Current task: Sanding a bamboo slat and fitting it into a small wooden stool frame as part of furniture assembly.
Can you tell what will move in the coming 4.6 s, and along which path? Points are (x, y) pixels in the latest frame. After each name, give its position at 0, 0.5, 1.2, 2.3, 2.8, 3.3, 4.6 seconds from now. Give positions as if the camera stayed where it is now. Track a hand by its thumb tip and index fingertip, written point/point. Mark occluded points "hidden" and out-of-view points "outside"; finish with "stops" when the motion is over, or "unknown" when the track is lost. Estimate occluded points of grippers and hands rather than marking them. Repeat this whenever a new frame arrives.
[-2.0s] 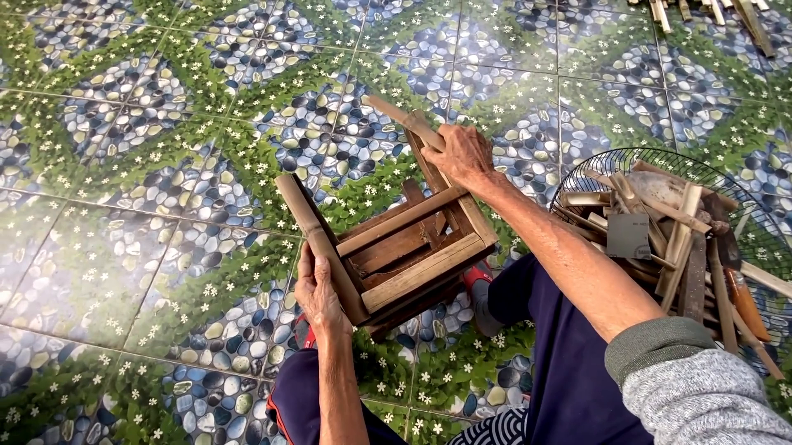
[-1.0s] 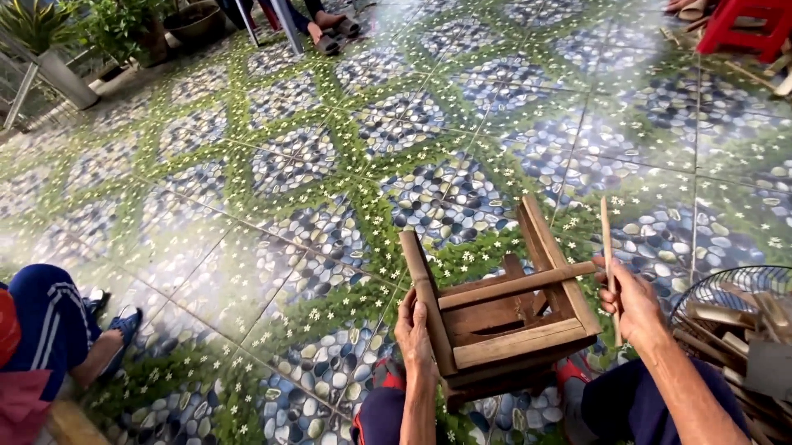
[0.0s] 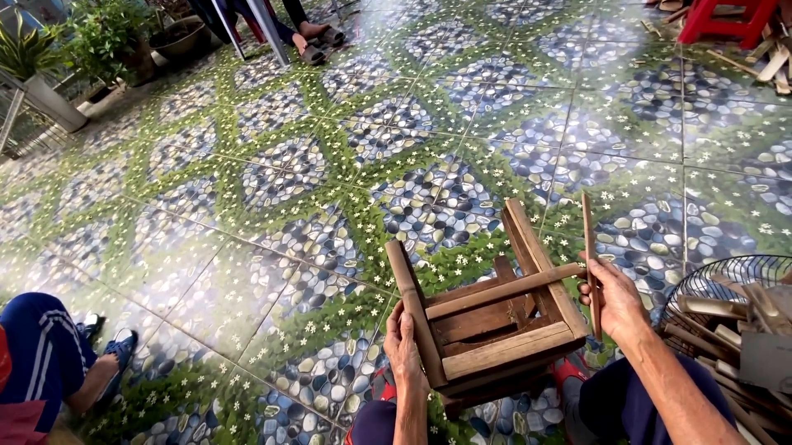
flat pale bamboo slat: (592, 263) (590, 265) (584, 263) (585, 257) (586, 255) (582, 252) (597, 246)
right hand: (590, 263)/(581, 256) (590, 264)/(581, 254) (586, 266)/(578, 258) (587, 259)/(583, 253) (589, 262)/(584, 255) (585, 263)/(578, 255) (575, 255)/(578, 256)

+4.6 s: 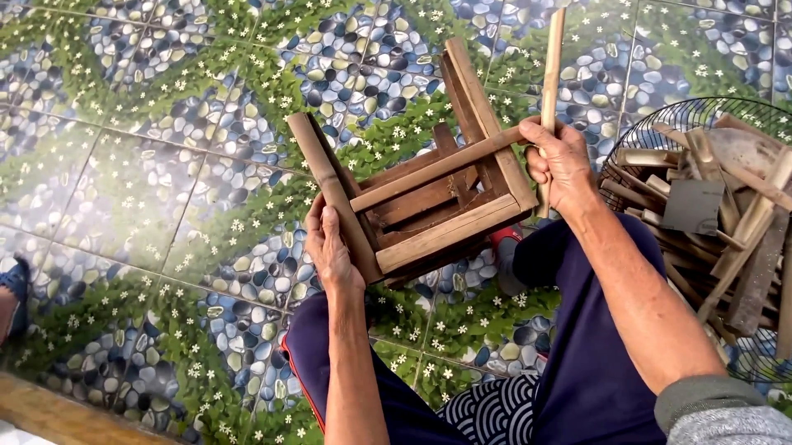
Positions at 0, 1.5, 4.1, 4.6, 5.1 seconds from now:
flat pale bamboo slat: (549, 111) (561, 101) (548, 128) (541, 129) (538, 132)
brown bamboo crossbar slat: (437, 168) (430, 174) (427, 175) (423, 176) (421, 179)
left hand: (325, 208)/(321, 196) (362, 204)/(327, 190) unknown
right hand: (523, 125)/(526, 125) (530, 125)/(533, 127) (556, 107)/(524, 129) (551, 111)/(522, 128) (542, 120)/(520, 124)

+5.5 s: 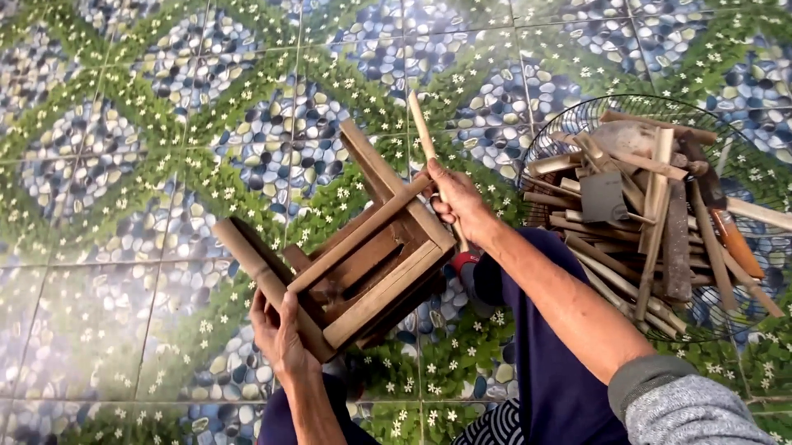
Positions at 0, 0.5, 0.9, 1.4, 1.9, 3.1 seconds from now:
flat pale bamboo slat: (436, 168) (437, 164) (440, 165) (441, 165) (440, 165) (469, 174)
brown bamboo crossbar slat: (359, 235) (358, 236) (359, 236) (359, 239) (365, 234) (390, 220)
small wooden stool frame: (344, 253) (344, 254) (345, 253) (343, 254) (345, 254) (369, 260)
left hand: (288, 294)/(262, 285) (294, 289)/(264, 284) (295, 288)/(265, 284) (296, 287)/(265, 283) (296, 287)/(265, 283) (264, 317)/(268, 301)
right hand: (433, 169)/(420, 177) (421, 175)/(424, 176) (421, 177)/(423, 177) (422, 178)/(424, 177) (428, 166)/(421, 177) (465, 153)/(447, 155)

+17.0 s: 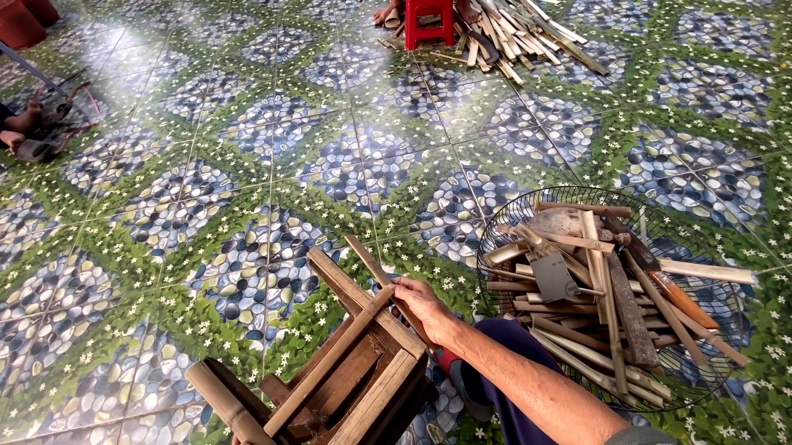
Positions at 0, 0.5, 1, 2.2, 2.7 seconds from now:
small wooden stool frame: hidden hidden (326, 380) (333, 376) (313, 393)

